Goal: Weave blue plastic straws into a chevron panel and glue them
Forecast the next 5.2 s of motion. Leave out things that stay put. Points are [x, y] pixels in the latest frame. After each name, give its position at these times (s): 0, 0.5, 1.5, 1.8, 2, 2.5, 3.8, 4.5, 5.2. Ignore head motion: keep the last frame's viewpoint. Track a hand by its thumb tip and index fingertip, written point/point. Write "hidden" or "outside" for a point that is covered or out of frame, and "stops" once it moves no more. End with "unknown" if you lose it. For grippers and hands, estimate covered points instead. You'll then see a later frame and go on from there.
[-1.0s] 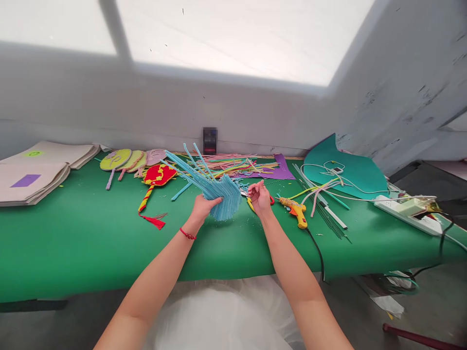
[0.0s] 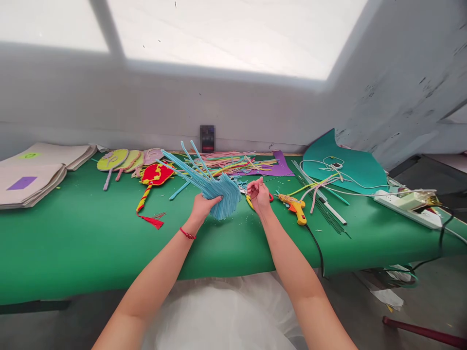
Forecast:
blue chevron woven straw panel: [223, 195] [225, 196] [226, 194] [225, 192] [225, 192] [226, 192] [222, 196] [222, 184] [222, 184]
left hand: [224, 197]/[218, 191] [225, 197]/[219, 192] [221, 192]/[221, 190] [225, 197]/[223, 191] [225, 196]/[221, 190] [223, 196]/[225, 192] [222, 196]/[218, 190] [191, 178]/[204, 179] [185, 179]/[198, 178]
right hand: [263, 176]/[257, 189] [265, 177]/[255, 186] [237, 187]/[237, 191] [237, 188]/[235, 189] [235, 188]/[234, 191] [236, 189]/[236, 191] [258, 178]/[253, 184] [265, 176]/[259, 182] [265, 176]/[260, 181]

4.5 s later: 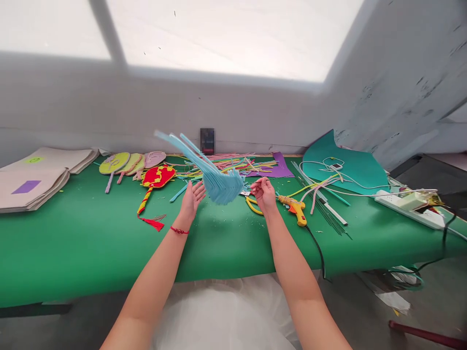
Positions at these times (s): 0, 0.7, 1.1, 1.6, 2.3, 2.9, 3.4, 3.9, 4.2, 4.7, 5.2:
blue chevron woven straw panel: [222, 186] [222, 185] [220, 190] [218, 192] [222, 192] [226, 188] [224, 186] [222, 191] [231, 180] [235, 174] [206, 176]
left hand: [191, 180]/[203, 181] [185, 181]/[198, 180] [185, 178]/[188, 172] [209, 187]/[212, 187] [207, 184]/[210, 181] [185, 180]/[195, 177] [186, 180]/[197, 178] [187, 180]/[197, 178] [189, 180]/[201, 178] [219, 194]/[220, 186] [203, 185]/[203, 177]
right hand: [264, 177]/[258, 183] [264, 178]/[259, 183] [262, 179]/[257, 183] [259, 180]/[255, 185] [238, 194]/[239, 192] [243, 193]/[245, 192] [243, 190]/[244, 189] [241, 192]/[243, 191] [247, 187]/[249, 186] [244, 188]/[243, 185] [234, 191]/[230, 184]

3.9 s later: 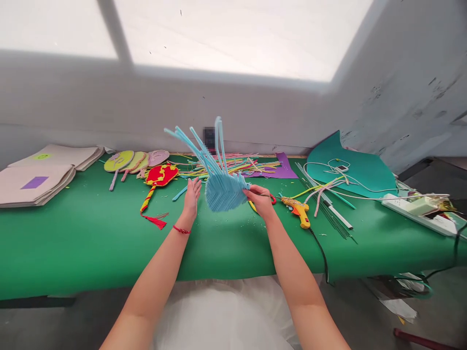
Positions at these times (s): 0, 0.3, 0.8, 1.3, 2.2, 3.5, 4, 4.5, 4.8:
blue chevron woven straw panel: [225, 191] [234, 179] [238, 174] [209, 175] [205, 177] [208, 180] [207, 182] [211, 183] [213, 183]
left hand: [189, 179]/[200, 177] [191, 179]/[203, 177] [222, 194]/[222, 186] [206, 184]/[206, 176] [205, 183]/[199, 175] [208, 186]/[200, 179] [207, 185]/[205, 182] [211, 187]/[206, 181] [213, 189]/[209, 182]
right hand: [244, 192]/[246, 191] [250, 188]/[252, 186] [246, 188]/[246, 185] [237, 191]/[233, 184] [231, 195]/[229, 194] [228, 199]/[230, 203] [232, 197]/[228, 200] [230, 199]/[233, 204] [233, 204]/[236, 207]

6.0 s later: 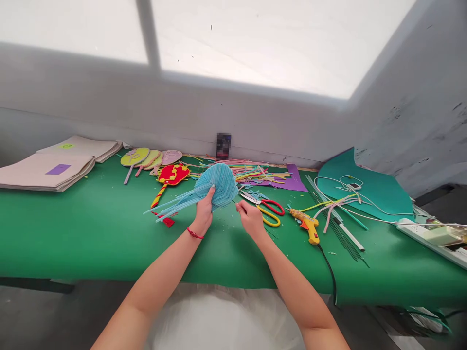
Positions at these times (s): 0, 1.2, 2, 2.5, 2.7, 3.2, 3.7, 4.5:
blue chevron woven straw panel: [217, 185] [218, 186] [221, 189] [225, 187] [227, 189] [243, 184] [235, 202] [233, 204]
left hand: [214, 186]/[212, 183] [218, 189]/[210, 183] [222, 192]/[212, 184] [227, 194]/[223, 184] [229, 197]/[224, 183] [217, 184]/[220, 176] [227, 198]/[231, 198] [230, 207]/[229, 201]
right hand: [237, 204]/[239, 214] [239, 203]/[242, 212] [243, 205]/[246, 213] [243, 202]/[243, 197] [248, 201]/[243, 192] [255, 194]/[263, 203] [252, 210]/[262, 215] [260, 208]/[258, 212]

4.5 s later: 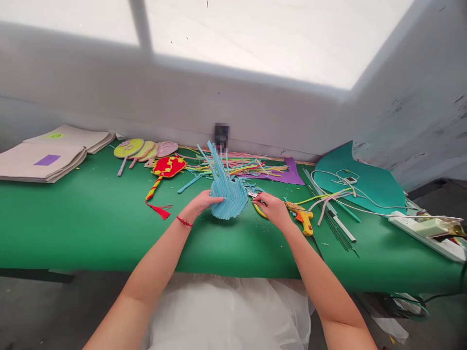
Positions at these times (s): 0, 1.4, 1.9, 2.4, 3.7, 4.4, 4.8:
right hand: [255, 201]/[254, 204] [251, 203]/[252, 208] [251, 206]/[254, 211] [254, 201]/[256, 208] [245, 199]/[249, 201] [242, 200]/[245, 202] [241, 199]/[243, 201]

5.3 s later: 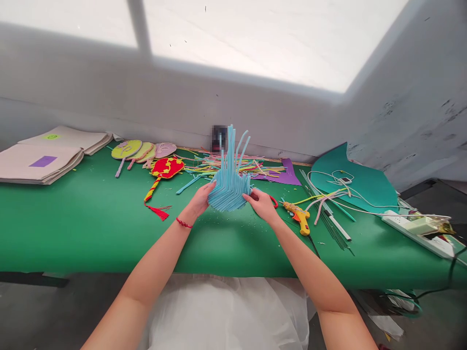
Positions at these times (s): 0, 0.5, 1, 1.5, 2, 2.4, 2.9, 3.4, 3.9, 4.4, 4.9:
blue chevron woven straw panel: [229, 189] [230, 187] [230, 187] [228, 187] [228, 187] [223, 184] [224, 184] [224, 183] [224, 183] [222, 180] [221, 179]
left hand: [218, 183]/[223, 184] [222, 189]/[225, 185] [222, 189]/[225, 185] [221, 189]/[224, 185] [221, 189]/[224, 184] [219, 186]/[219, 182] [211, 179]/[217, 180] [196, 175]/[216, 179] [196, 175]/[216, 179] [202, 176]/[213, 176] [212, 181]/[213, 177]

